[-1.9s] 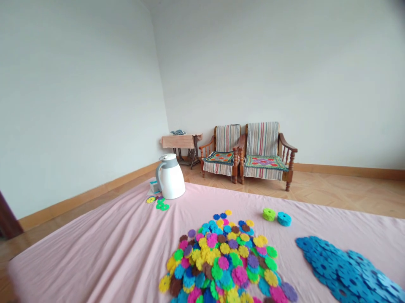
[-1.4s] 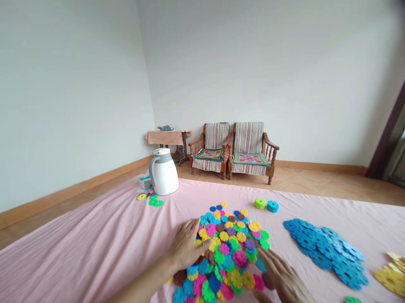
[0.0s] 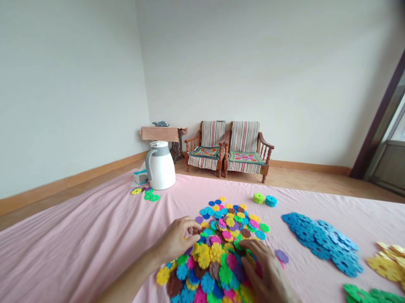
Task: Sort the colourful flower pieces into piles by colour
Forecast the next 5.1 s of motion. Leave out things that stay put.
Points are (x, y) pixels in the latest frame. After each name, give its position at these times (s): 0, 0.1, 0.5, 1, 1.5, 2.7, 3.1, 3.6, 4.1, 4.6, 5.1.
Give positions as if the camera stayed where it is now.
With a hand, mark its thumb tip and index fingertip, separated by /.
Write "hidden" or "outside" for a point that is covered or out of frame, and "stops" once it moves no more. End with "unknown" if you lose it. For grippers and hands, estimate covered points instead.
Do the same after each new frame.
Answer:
heap of mixed-colour flower pieces: (218, 252) (218, 253) (220, 255) (218, 256) (220, 253) (233, 249) (232, 257) (233, 262) (236, 262) (231, 259) (231, 259)
purple flower piece: (282, 256) (282, 256) (282, 256) (282, 256) (282, 256) (282, 256) (282, 256) (282, 256) (288, 252) (241, 211) (238, 209)
left hand: (199, 237)/(202, 233) (201, 245)/(201, 235) (207, 248)/(211, 243) (204, 214)/(208, 217) (222, 216)/(221, 224) (245, 202)/(244, 206) (254, 221)/(256, 225) (218, 227)/(220, 229) (218, 240)/(222, 239) (220, 248)/(228, 242) (219, 249)/(227, 241)
right hand: (244, 258)/(240, 246) (241, 263)/(237, 246) (239, 265)/(233, 246) (244, 259)/(239, 245) (252, 247)/(246, 238) (255, 244)/(249, 239) (267, 240)/(259, 234) (288, 244)/(285, 245) (289, 249)/(288, 249) (248, 210)/(244, 210) (257, 250)/(252, 245)

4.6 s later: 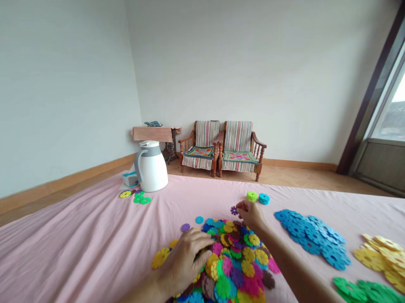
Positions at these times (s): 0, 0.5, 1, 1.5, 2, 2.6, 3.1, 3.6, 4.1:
purple flower piece: hidden hidden (236, 240) (243, 231) (232, 212) stops
small purple flower piece: hidden hidden hidden hidden hidden (238, 233) (237, 231) (242, 213) (239, 198)
left hand: (212, 251)/(220, 244) (211, 251)/(219, 243) (212, 252)/(221, 244) (211, 252)/(220, 244) (203, 238)/(209, 236) (203, 239)/(208, 242) stops
right hand: (241, 209)/(237, 209) (250, 250)/(245, 245) (245, 243)/(240, 245) (250, 235)/(245, 237) (248, 235)/(242, 234) (249, 237)/(238, 229) (243, 236)/(236, 229) (250, 213)/(244, 214) (263, 250)/(248, 243)

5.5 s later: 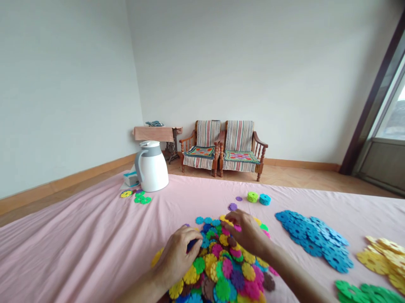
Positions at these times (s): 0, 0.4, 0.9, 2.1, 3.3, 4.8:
heap of mixed-colour flower pieces: (218, 263) (216, 268) (218, 271) (215, 274) (223, 264) (225, 265)
purple flower piece: hidden hidden hidden (210, 247) (235, 210) (235, 210)
left hand: (201, 239)/(206, 243) (204, 246)/(214, 246) (201, 244)/(209, 242) (206, 244)/(209, 247) (185, 219)/(188, 219) (194, 262)/(203, 237)
right hand: (230, 225)/(227, 222) (226, 273)/(216, 256) (252, 256)/(238, 249) (214, 249)/(212, 250) outside/(174, 280) (242, 280)/(232, 262)

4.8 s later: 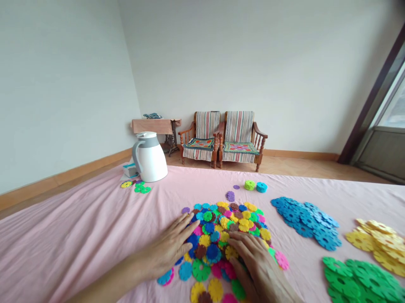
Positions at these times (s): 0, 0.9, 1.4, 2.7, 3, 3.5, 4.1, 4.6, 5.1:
dark blue flower piece: hidden (212, 218) (215, 200) (206, 195) stops
dark blue flower piece: hidden hidden hidden hidden (207, 225) (208, 226) (209, 211) hidden hidden
left hand: (191, 245)/(200, 222) (213, 227)/(218, 217) (219, 207)/(220, 200) (203, 213)/(206, 212) (202, 230)/(207, 225) (209, 236)/(218, 227) (210, 220)/(214, 213) (226, 237)/(231, 215) (201, 208)/(204, 207)
right hand: (235, 259)/(226, 243) (244, 245)/(239, 244) (245, 246)/(240, 249) (244, 246)/(240, 252) (243, 246)/(239, 252) (267, 224)/(262, 223) (265, 226)/(259, 229) (248, 240)/(240, 230) (246, 233)/(243, 234)

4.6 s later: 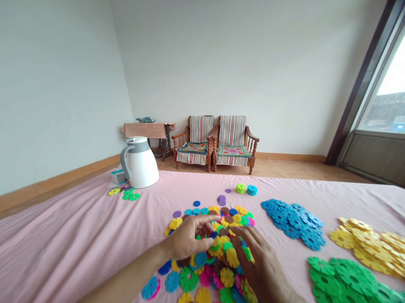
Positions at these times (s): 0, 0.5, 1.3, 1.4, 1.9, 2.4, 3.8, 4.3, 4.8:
dark blue flower piece: hidden hidden hidden hidden hidden (201, 223) (200, 200) stops
dark blue flower piece: hidden hidden hidden hidden hidden hidden hidden (195, 218) (201, 207)
left hand: (215, 244)/(221, 220) (191, 214)/(194, 213) (177, 216)/(185, 212) (177, 216)/(185, 212) (179, 217)/(187, 216) (180, 220)/(189, 217) stops
right hand: (237, 245)/(229, 235) (235, 238)/(232, 239) (210, 199)/(206, 199) (208, 206)/(205, 208) (198, 231)/(198, 224) (198, 232)/(200, 227) (207, 217)/(198, 219) (205, 225)/(196, 219) (207, 209)/(204, 208)

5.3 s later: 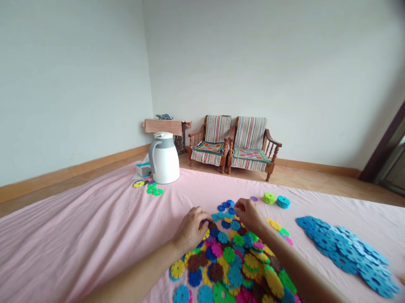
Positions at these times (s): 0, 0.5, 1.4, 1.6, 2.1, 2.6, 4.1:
heap of mixed-colour flower pieces: (229, 261) (229, 261) (229, 261) (229, 261) (229, 261) (229, 261) (240, 262)
left hand: (206, 223)/(215, 223) (206, 223)/(216, 223) (206, 222)/(216, 222) (207, 221)/(216, 222) (206, 222)/(215, 223) (206, 222)/(214, 222) (199, 211)/(203, 210)
right hand: (238, 209)/(235, 210) (242, 230)/(239, 225) (226, 223)/(231, 224) (222, 223)/(228, 221) (235, 202)/(232, 202) (233, 228)/(219, 227) (219, 258)/(208, 254)

